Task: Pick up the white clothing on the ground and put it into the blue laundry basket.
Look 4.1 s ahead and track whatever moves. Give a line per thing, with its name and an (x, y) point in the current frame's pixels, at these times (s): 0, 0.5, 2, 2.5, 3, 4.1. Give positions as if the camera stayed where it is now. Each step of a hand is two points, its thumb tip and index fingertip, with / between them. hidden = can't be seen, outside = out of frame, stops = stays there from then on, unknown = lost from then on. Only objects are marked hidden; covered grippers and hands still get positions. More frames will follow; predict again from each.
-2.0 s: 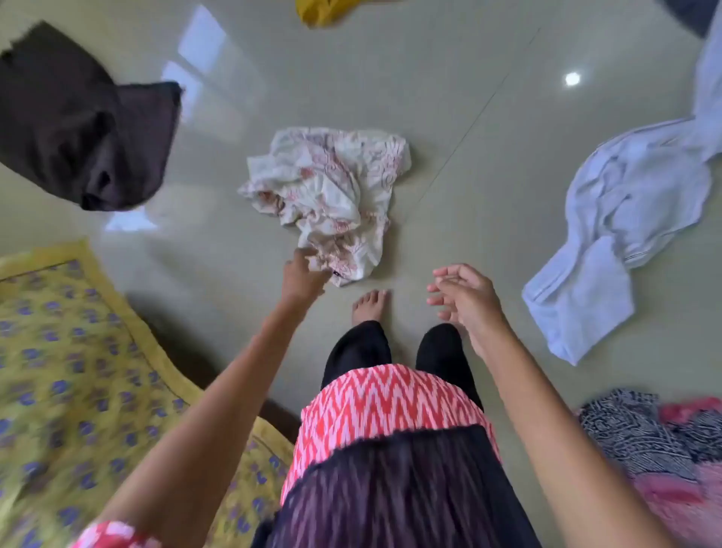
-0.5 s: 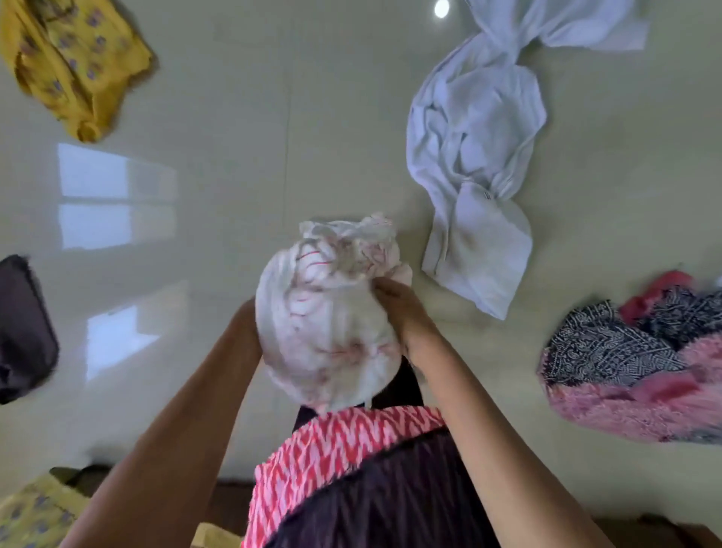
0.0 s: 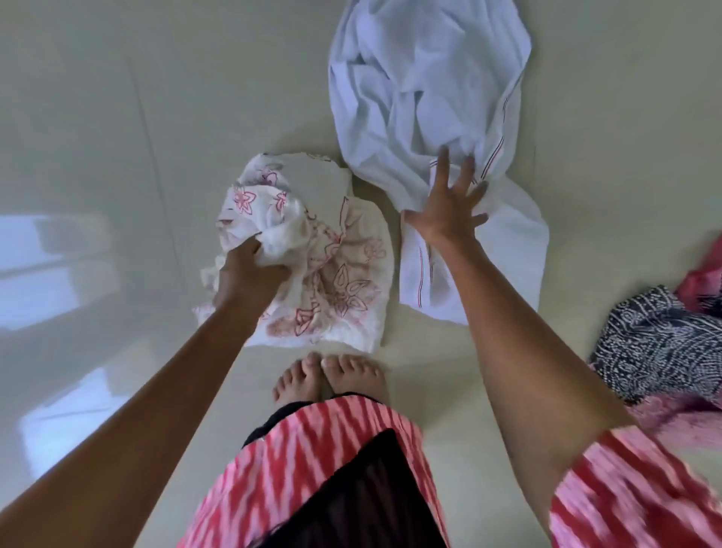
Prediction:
white cloth with red floral print: (305, 254) (244, 372) hidden hidden hidden hidden
white cloth with striped border: (440, 124) (452, 61) hidden hidden hidden hidden
left hand: (290, 268)/(278, 251) (216, 377)/(198, 359) unknown
right hand: (402, 212)/(444, 147) (433, 356)/(438, 321) unknown

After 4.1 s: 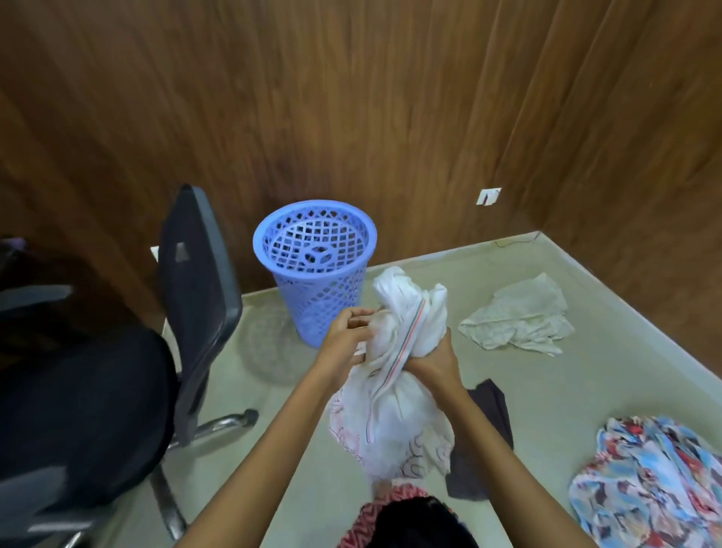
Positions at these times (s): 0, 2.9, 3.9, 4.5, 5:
white cloth with red floral print: (395, 450) (430, 317) (341, 201) (305, 191) (337, 234)
white cloth with striped border: (397, 350) (447, 348) (346, 197) (304, 191) (322, 281)
blue laundry basket lid: (316, 241) (412, 282) (407, 294) stops
left hand: (374, 335)/(376, 316) (403, 290)/(406, 288) (315, 182)/(324, 181) (281, 175)/(283, 179) (296, 205)/(296, 208)
right hand: (381, 354)/(420, 319) (448, 283)/(469, 293) (341, 139)/(345, 154) (304, 135)/(303, 153) (339, 213)/(340, 212)

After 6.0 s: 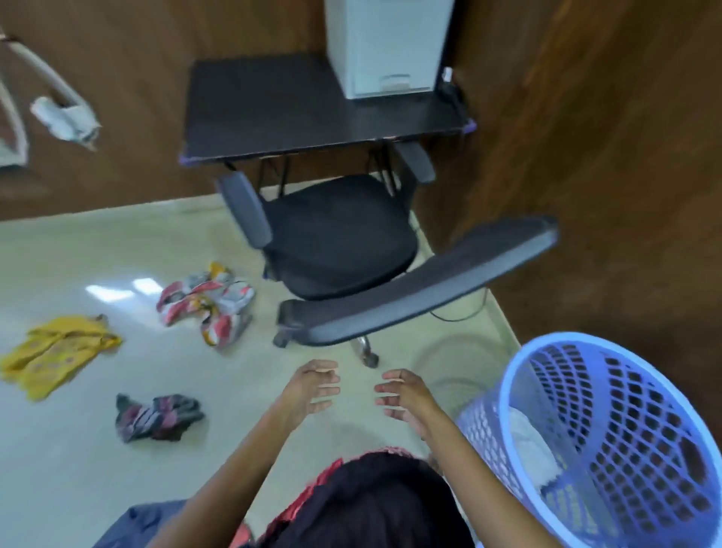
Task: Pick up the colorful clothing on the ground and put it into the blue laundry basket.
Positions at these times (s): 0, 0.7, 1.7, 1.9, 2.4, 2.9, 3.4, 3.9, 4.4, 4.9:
pink, gray and yellow patterned cloth: (209, 303) (209, 303) (209, 303) (209, 303) (201, 297) (186, 348) (196, 347) (161, 274) (197, 271) (265, 436)
gray striped cloth: (158, 417) (158, 417) (158, 417) (158, 417) (158, 417) (158, 417) (161, 396) (118, 299) (163, 280) (258, 392)
left hand: (328, 377)/(339, 367) (79, 364)/(80, 352) (81, 263)/(82, 256) (121, 291)/(123, 288) (161, 318)/(159, 321) (148, 331)/(157, 334) (149, 377)/(147, 375) (79, 269)/(86, 267) (112, 242)/(125, 239) (220, 381)/(224, 375)
right hand: (391, 387)/(383, 379) (145, 335)/(140, 330) (149, 257)/(155, 254) (166, 282)/(180, 275) (187, 316)/(185, 311) (163, 339)/(167, 339) (167, 334)/(173, 331) (133, 253)/(136, 243) (142, 250)/(169, 235) (201, 417)/(243, 422)

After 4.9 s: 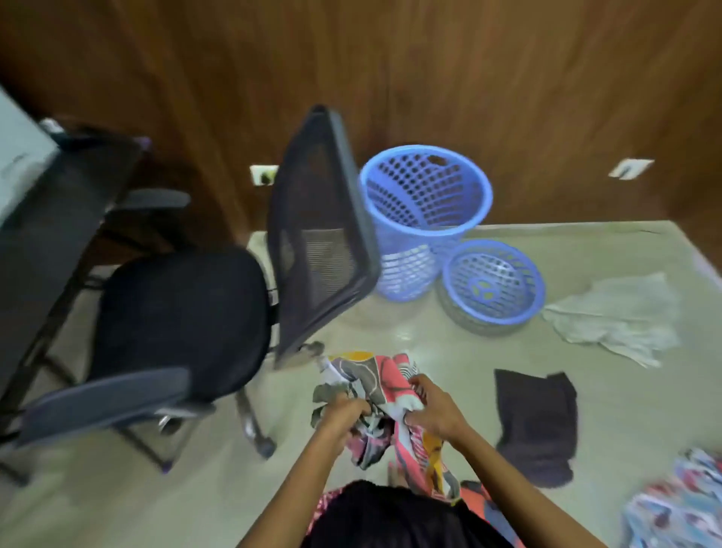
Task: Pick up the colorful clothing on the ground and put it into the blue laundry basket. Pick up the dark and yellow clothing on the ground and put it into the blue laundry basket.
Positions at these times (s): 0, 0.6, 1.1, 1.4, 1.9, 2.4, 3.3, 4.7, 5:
pink, gray and yellow patterned cloth: (400, 407) (520, 236) (466, 153) (442, 195) (431, 233) (431, 233) hidden hidden hidden
gray striped cloth: (355, 420) (477, 243) (414, 185) (396, 203) (413, 236) (413, 236) hidden hidden hidden
left hand: (368, 413)/(361, 409) (489, 212)/(492, 202) (443, 148)/(445, 141) (431, 158)/(426, 149) (424, 190)/(425, 180) (410, 269)/(406, 258) outside unknown
right hand: (405, 419)/(407, 390) (553, 217)/(560, 200) (499, 121)/(497, 115) (472, 165)/(471, 151) (449, 176)/(446, 173) (408, 235)/(401, 236) outside unknown

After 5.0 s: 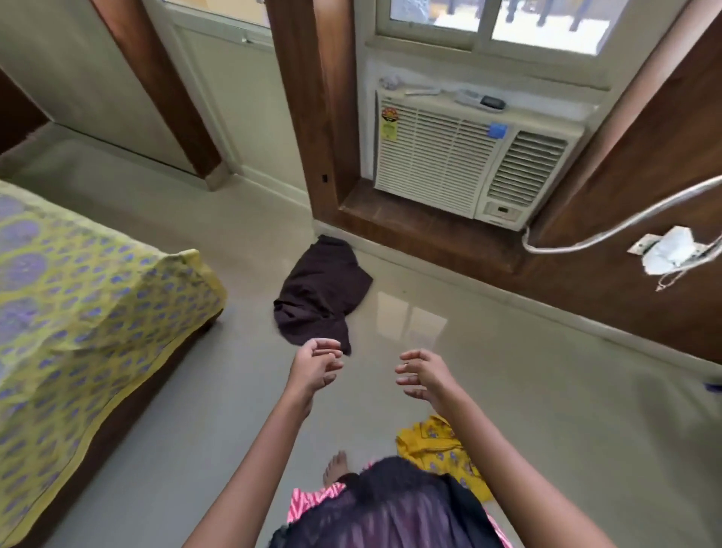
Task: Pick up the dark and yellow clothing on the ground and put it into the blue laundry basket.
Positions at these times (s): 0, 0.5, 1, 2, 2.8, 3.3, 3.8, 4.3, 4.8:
dark purple cloth: (322, 294) (322, 294) (322, 294) (351, 340) (394, 408) (400, 401) (434, 422) outside outside
yellow floral cloth: (440, 454) (440, 454) (440, 454) (440, 454) (440, 454) (441, 468) (444, 502) outside outside
left hand: (329, 361)/(338, 349) (312, 278)/(316, 270) (321, 300)/(328, 285) (335, 322)/(356, 302) (428, 406)/(427, 396) (425, 406)/(426, 397) (462, 427)/(471, 417) outside outside
right hand: (404, 369)/(402, 359) (369, 288)/(366, 284) (354, 305)/(352, 303) (351, 333)/(350, 317) (435, 448)/(466, 461) (437, 452)/(441, 446) (450, 519)/(454, 509) outside outside

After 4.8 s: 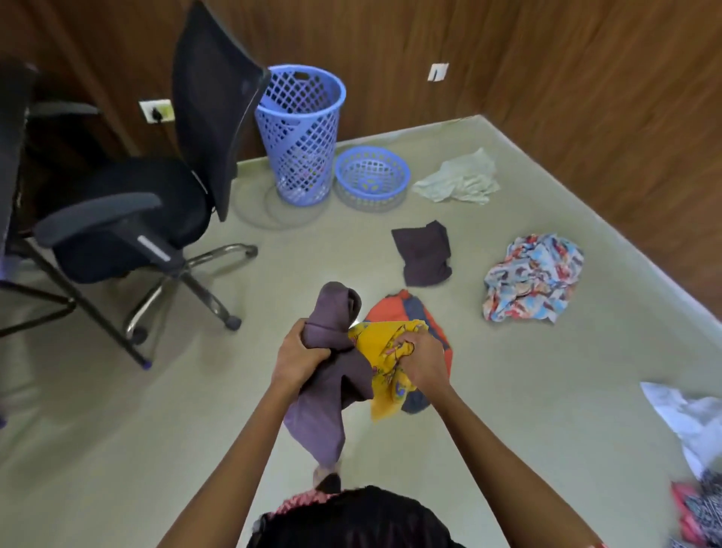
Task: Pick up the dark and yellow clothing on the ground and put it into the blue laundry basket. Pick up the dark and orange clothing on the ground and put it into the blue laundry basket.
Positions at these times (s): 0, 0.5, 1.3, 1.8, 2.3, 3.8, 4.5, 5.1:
dark purple cloth: (329, 371) (360, 181) (321, 50) (297, 44) (303, 64) hidden hidden hidden
yellow floral cloth: (387, 359) (398, 235) (354, 108) (309, 135) (309, 176) (309, 176) hidden hidden
dark purple cloth: (423, 252) (423, 252) (423, 252) (423, 252) (423, 252) (423, 252) (423, 252) (404, 276)
navy and orange cloth: (415, 333) (415, 333) (415, 333) (415, 333) (415, 333) (415, 333) (415, 333) (410, 312)
left hand: (329, 352)/(324, 329) (356, 174)/(359, 159) (315, 39)/(307, 32) (292, 36)/(285, 28) (297, 64)/(297, 65) (436, 214)/(445, 213) (415, 285)/(419, 275) (402, 283)/(396, 278)
right hand: (409, 358)/(391, 350) (415, 192)/(403, 185) (358, 41)/(349, 36) (324, 48)/(317, 47) (328, 76)/(322, 68) (440, 269)/(447, 276) (403, 322)/(422, 343) (406, 312)/(407, 314)

